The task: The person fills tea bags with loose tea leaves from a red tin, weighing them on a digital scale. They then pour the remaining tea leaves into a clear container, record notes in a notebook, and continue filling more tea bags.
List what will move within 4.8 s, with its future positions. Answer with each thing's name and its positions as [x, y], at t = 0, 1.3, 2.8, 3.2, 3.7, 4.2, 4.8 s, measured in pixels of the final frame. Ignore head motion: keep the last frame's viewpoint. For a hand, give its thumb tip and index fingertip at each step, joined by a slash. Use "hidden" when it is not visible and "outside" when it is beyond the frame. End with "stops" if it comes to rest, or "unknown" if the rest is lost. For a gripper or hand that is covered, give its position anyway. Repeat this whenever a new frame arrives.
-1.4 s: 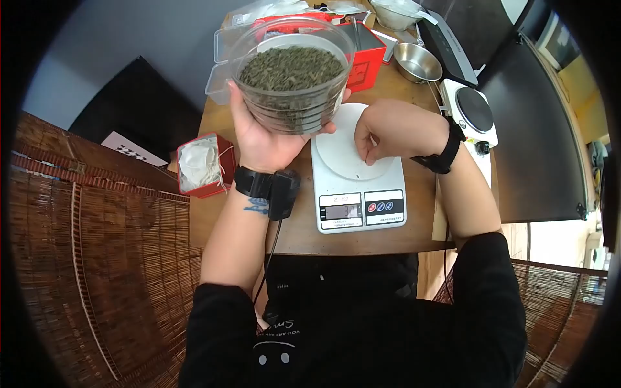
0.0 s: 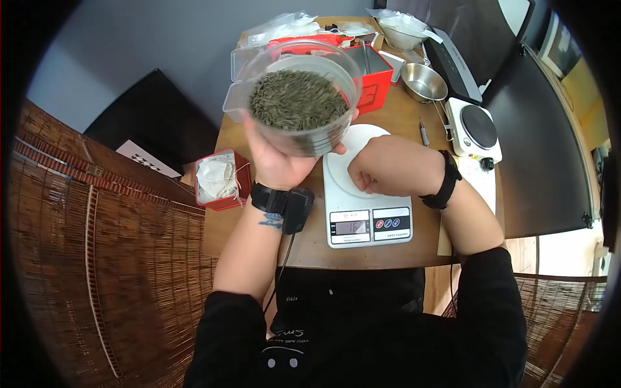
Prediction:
clear round container of tea leaves: [299, 99] [302, 99] [277, 111] [327, 109] [309, 111] [310, 109] [311, 104]
left hand: [232, 107]/[307, 72] [241, 99]/[312, 77] [221, 107]/[296, 69] [242, 100]/[304, 76] [242, 102]/[307, 76] [252, 94]/[312, 75] [240, 101]/[303, 73]
right hand: [370, 185]/[369, 185] [419, 85]/[408, 68] [388, 187]/[382, 173] [384, 200]/[382, 191] [375, 210]/[374, 208] [335, 129]/[325, 116] [317, 247]/[314, 240]

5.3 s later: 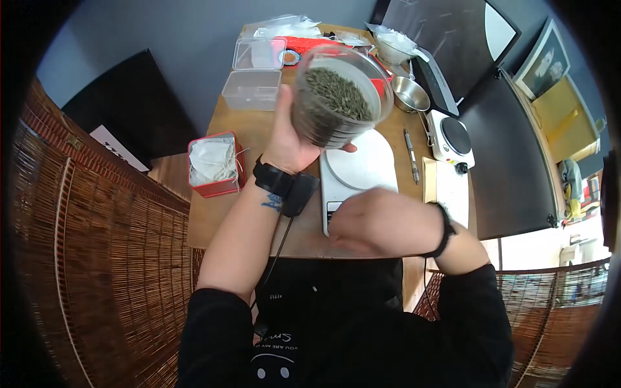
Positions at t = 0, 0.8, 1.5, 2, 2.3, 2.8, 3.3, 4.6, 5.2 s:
clear round container of tea leaves: [340, 97] [353, 113] [376, 130] [374, 149] stops
left hand: [273, 79]/[332, 72] [291, 85]/[345, 84] [315, 95]/[360, 100] [338, 114]/[349, 118] [330, 104]/[339, 108] [329, 102]/[335, 109] [331, 104]/[335, 110] [323, 100]/[328, 108] [329, 105]/[335, 110]
right hand: [341, 237]/[341, 227] [370, 98]/[360, 84] [386, 179]/[397, 107] [386, 189]/[391, 125] [395, 191]/[407, 130] [441, 227]/[453, 192] [405, 246]/[410, 209] [349, 293]/[328, 250] [375, 283]/[368, 251]

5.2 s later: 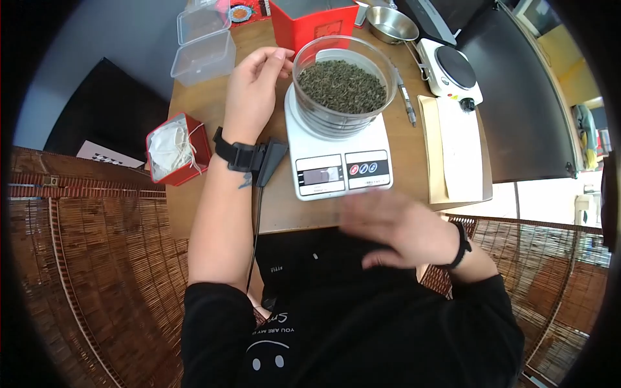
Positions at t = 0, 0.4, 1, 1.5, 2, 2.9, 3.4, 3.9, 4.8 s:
clear round container of tea leaves: [343, 86] [343, 86] [335, 79] [282, 76] stops
gray pen: [405, 97] [405, 97] [405, 97] [405, 97] [411, 100] [462, 123] [428, 82] [438, 87] [435, 117]
lined notebook with tan cover: [452, 149] [452, 149] [452, 149] [452, 149] [452, 149] [408, 138] [395, 135] [395, 122] [393, 136]
left hand: [278, 50]/[292, 55] [312, 118]/[289, 19] [345, 132]/[299, 23] [168, 107]/[240, 29] [424, 233]/[457, 196] [399, 210]/[403, 171] [402, 194]/[396, 163] [398, 176]/[399, 153] [336, 200]/[369, 164]
right hand: [370, 256]/[357, 219] [445, 78]/[444, 69] [383, 114]/[378, 70] [429, 122]/[427, 99] [409, 107]/[402, 98] [463, 106]/[442, 110] [439, 60]/[405, 83] [430, 77]/[405, 85] [416, 140]/[408, 115]

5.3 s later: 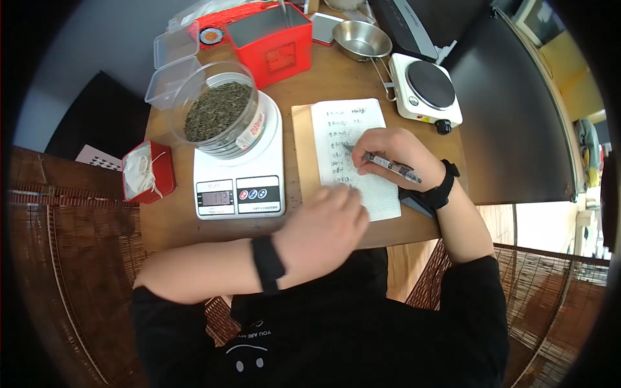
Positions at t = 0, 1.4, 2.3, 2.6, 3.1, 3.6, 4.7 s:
gray pen: [384, 164] [371, 169] [388, 88] [384, 115] [394, 124] [389, 119] [391, 117]
left hand: [343, 245]/[356, 208] [362, 235]/[383, 207] [356, 232]/[377, 204] [356, 217]/[361, 194] [355, 210]/[356, 163] [353, 208]/[352, 155] [346, 188]/[352, 159]
right hand: [363, 172]/[364, 164] [361, 170]/[356, 164] [374, 57]/[366, 84] [370, 93]/[355, 104] [358, 124]/[363, 123] stops

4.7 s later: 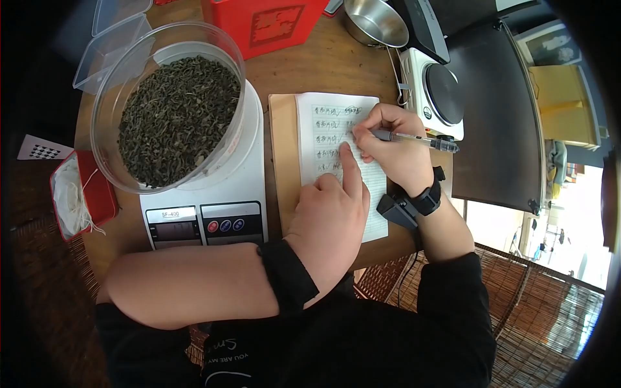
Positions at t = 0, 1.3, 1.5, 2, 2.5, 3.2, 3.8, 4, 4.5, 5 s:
gray pen: [407, 138] [407, 138] [408, 138] [410, 139] [410, 140] [419, 142] [406, 148] [406, 146] [407, 147] [411, 142]
left hand: [335, 211]/[345, 175] [335, 212]/[348, 180] [336, 210]/[348, 180] [335, 209]/[348, 180] [339, 231]/[347, 178] [335, 219]/[343, 182] [334, 231]/[341, 182] stops
right hand: [353, 131]/[361, 136] [357, 131]/[364, 136] [356, 133]/[364, 138] [358, 132]/[364, 135] [358, 134]/[366, 138] [367, 131]/[374, 134] [355, 141]/[361, 139] [354, 139]/[361, 138] [355, 139]/[361, 140] [359, 135]/[364, 137]

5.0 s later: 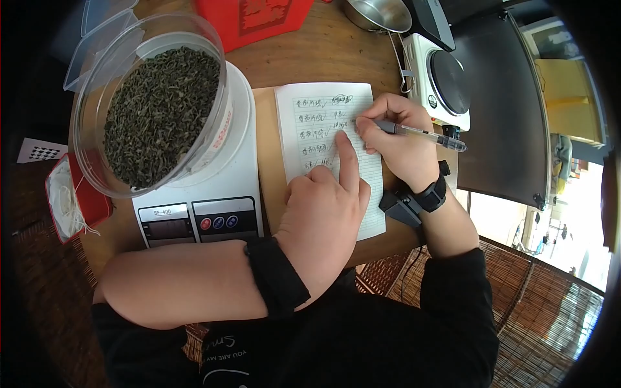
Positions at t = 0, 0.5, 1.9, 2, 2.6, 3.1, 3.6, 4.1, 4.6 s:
gray pen: [412, 132] [413, 135] [415, 132] [417, 130] [409, 151] [403, 144] [399, 140] stops
left hand: [331, 228]/[335, 176] [331, 228]/[336, 175] [330, 229]/[336, 176] [330, 228]/[336, 176] [329, 226]/[334, 170] [326, 228]/[331, 166] [327, 220]/[330, 169] [324, 211]/[326, 172] [326, 215]/[326, 173]
right hand: [356, 124]/[362, 126] [357, 126]/[363, 128] [359, 123]/[366, 125] [359, 125]/[365, 128] [352, 141]/[360, 140] [344, 138]/[350, 138] stops

